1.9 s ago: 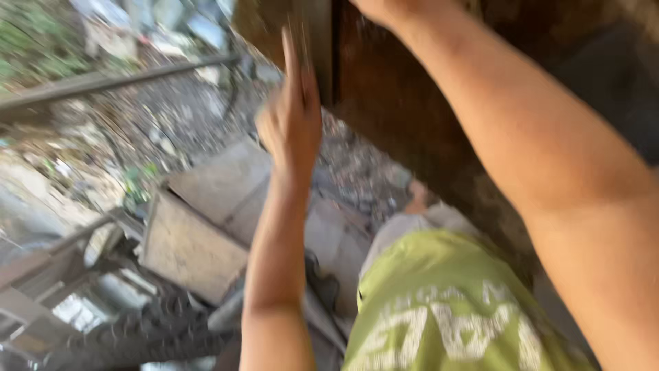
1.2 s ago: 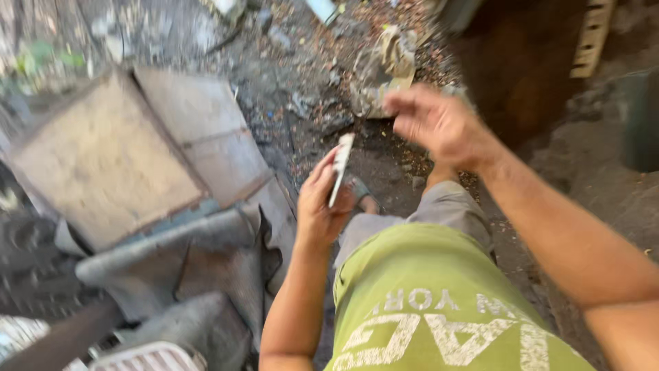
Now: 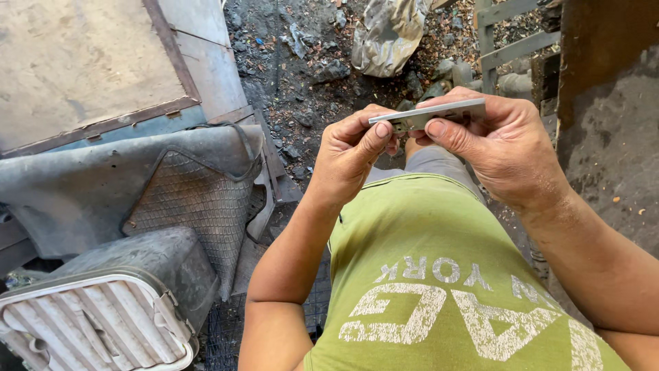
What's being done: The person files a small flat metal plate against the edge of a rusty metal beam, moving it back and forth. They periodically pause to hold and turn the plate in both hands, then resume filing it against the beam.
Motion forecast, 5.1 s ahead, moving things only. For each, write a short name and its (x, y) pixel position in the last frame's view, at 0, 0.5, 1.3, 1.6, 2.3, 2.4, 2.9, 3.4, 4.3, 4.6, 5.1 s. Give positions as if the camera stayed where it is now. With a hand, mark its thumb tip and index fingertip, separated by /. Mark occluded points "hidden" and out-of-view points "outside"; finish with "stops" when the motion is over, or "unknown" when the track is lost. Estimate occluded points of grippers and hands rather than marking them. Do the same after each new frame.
small flat slotted metal plate: (427, 113) (441, 113) (417, 95) (386, 51) outside outside outside (441, 55) (465, 80) (472, 82) (474, 67)
left hand: (385, 128)/(401, 121) (400, 122)/(414, 122) (387, 104)/(406, 83) (363, 81)/(369, 60) outside outside (487, 5)/outside (434, 79)/(434, 80) (458, 99)/(456, 103) (461, 104)/(459, 109) (445, 85)/(450, 84)
right hand: (437, 128)/(426, 114) (449, 125)/(436, 105) (522, 92)/(513, 32) unknown

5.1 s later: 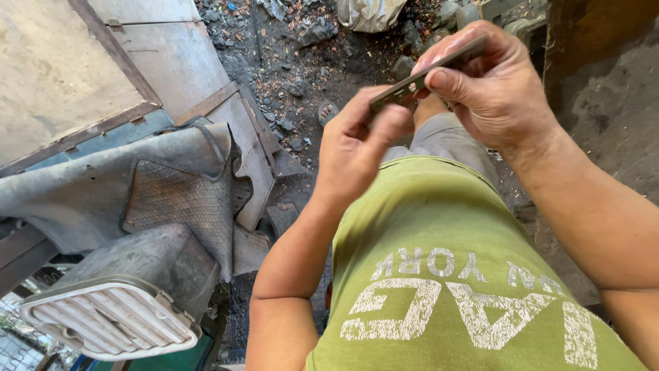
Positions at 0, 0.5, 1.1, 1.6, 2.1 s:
small flat slotted metal plate: (427, 74) (435, 106) (459, 110) (438, 107) (469, 114)
left hand: (391, 100)/(404, 91) (404, 132)/(409, 115) (423, 157)/(420, 140) (432, 161)/(437, 149) (448, 177)/(456, 177)
right hand: (447, 79)/(458, 68) (455, 116)/(451, 102) (475, 122)/(466, 88) (468, 143)/(445, 50) (490, 131)/(447, 52)

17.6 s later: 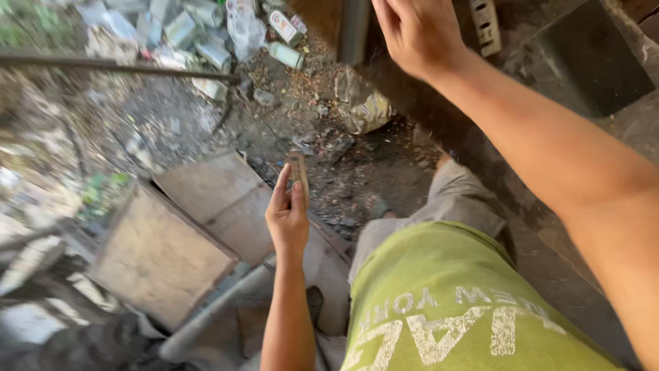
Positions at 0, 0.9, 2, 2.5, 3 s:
small flat slotted metal plate: (299, 180) (380, 225) (364, 134) (320, 145) (339, 92)
left hand: (304, 183)/(295, 163) (354, 242)/(364, 227) (340, 145)/(357, 128) (306, 159)/(313, 146) (326, 94)/(331, 90)

